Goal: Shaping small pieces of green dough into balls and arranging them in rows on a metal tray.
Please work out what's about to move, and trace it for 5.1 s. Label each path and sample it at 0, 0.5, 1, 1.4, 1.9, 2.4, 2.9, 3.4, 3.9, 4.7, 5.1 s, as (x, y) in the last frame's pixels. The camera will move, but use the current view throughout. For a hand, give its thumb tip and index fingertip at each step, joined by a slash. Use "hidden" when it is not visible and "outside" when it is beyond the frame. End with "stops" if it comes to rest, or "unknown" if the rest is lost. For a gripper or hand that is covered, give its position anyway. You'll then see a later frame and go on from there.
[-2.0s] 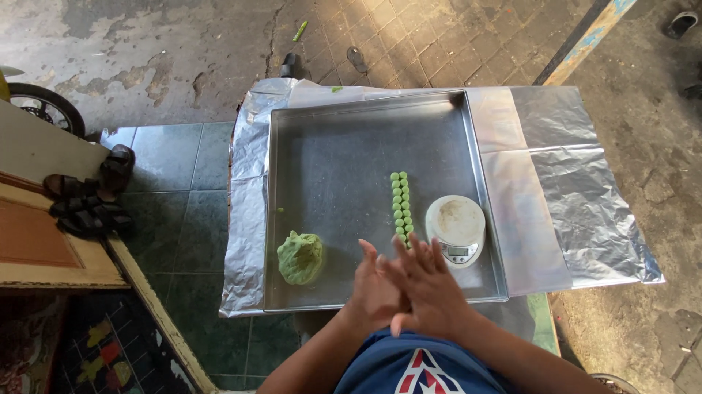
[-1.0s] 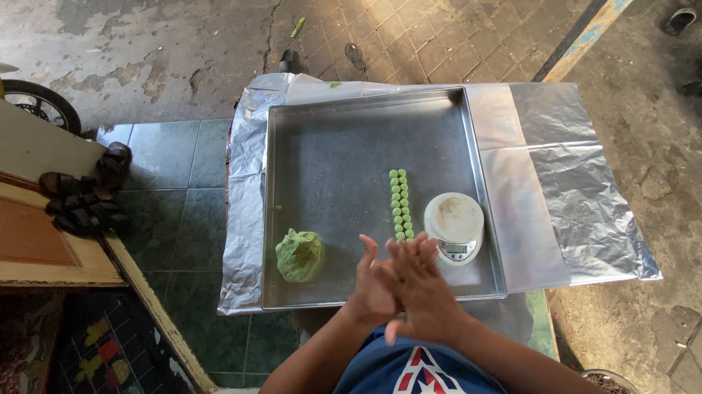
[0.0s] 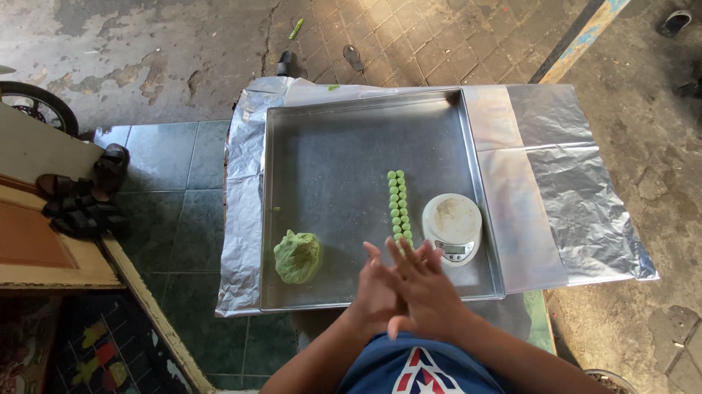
left hand: (383, 259)/(425, 247) (360, 242)/(428, 246) (367, 244)/(433, 251) (401, 285)/(429, 253) (425, 290)/(437, 258) (373, 246)/(443, 256) (363, 252)/(422, 235) (394, 271)/(431, 244) (362, 243)/(430, 240) (382, 261)/(442, 256) (363, 251)/(429, 245)
right hand: (389, 338)/(371, 262) (392, 333)/(377, 256) (394, 330)/(382, 252) (382, 361)/(363, 274) (376, 369)/(355, 279) (376, 372)/(353, 279) (369, 360)/(352, 271) (372, 362)/(352, 273) (373, 370)/(349, 279) (397, 318)/(387, 237) (392, 344)/(373, 262)

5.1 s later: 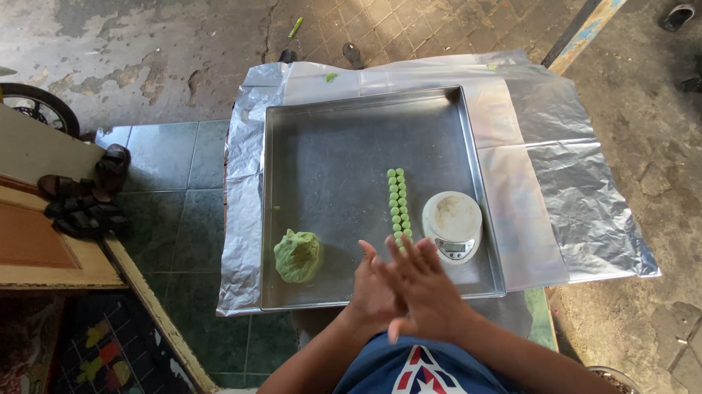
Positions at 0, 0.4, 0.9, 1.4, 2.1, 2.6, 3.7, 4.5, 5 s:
large lump of green dough: (297, 256) (297, 256) (297, 256) (297, 256) (297, 256) (297, 256) (297, 256) (304, 243) (300, 239)
left hand: (362, 248)/(428, 241) (360, 234)/(424, 223) (350, 232)/(406, 207) (365, 226)/(435, 226) (382, 229)/(442, 232) (367, 234)/(431, 233) (368, 266)/(369, 258) (323, 246)/(301, 223) (311, 239)/(298, 226)
right hand: (391, 341)/(371, 259) (379, 337)/(360, 260) (383, 328)/(368, 242) (460, 275)/(429, 212) (405, 306)/(398, 254) (402, 275)/(404, 264) (401, 271)/(407, 264) (419, 284)/(433, 295) (424, 282)/(434, 296)

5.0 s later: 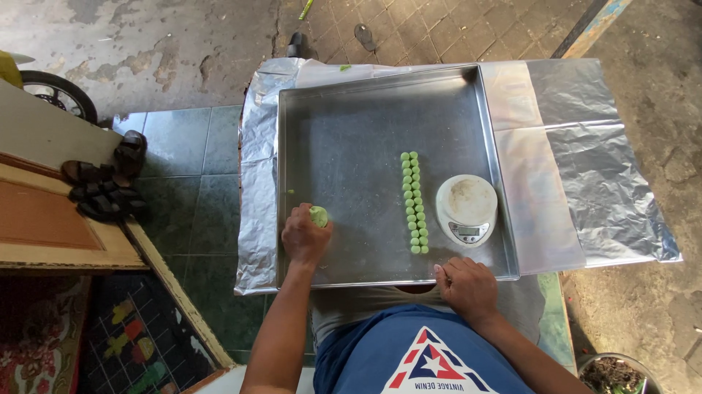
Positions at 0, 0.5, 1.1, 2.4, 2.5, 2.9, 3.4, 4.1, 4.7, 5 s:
large lump of green dough: (315, 223) (314, 222) (316, 222) (342, 258) (342, 253) (342, 228) (355, 233) (354, 242) stops
left hand: (325, 224)/(312, 212) (320, 218)/(311, 208) (325, 218)/(311, 211) (351, 258)/(341, 247) (350, 253)/(339, 246) (338, 241)/(333, 222) (365, 233)/(367, 211) (360, 224)/(356, 232) (360, 230)/(357, 231) (362, 229)/(357, 231)
right hand: (437, 267)/(447, 281) (437, 268)/(446, 280) (437, 269)/(446, 281) (438, 269)/(448, 280) (438, 269)/(448, 280) (438, 268)/(447, 280) (437, 269)/(450, 282) (395, 245)/(395, 239) (358, 227)/(357, 221) (365, 233)/(364, 229)

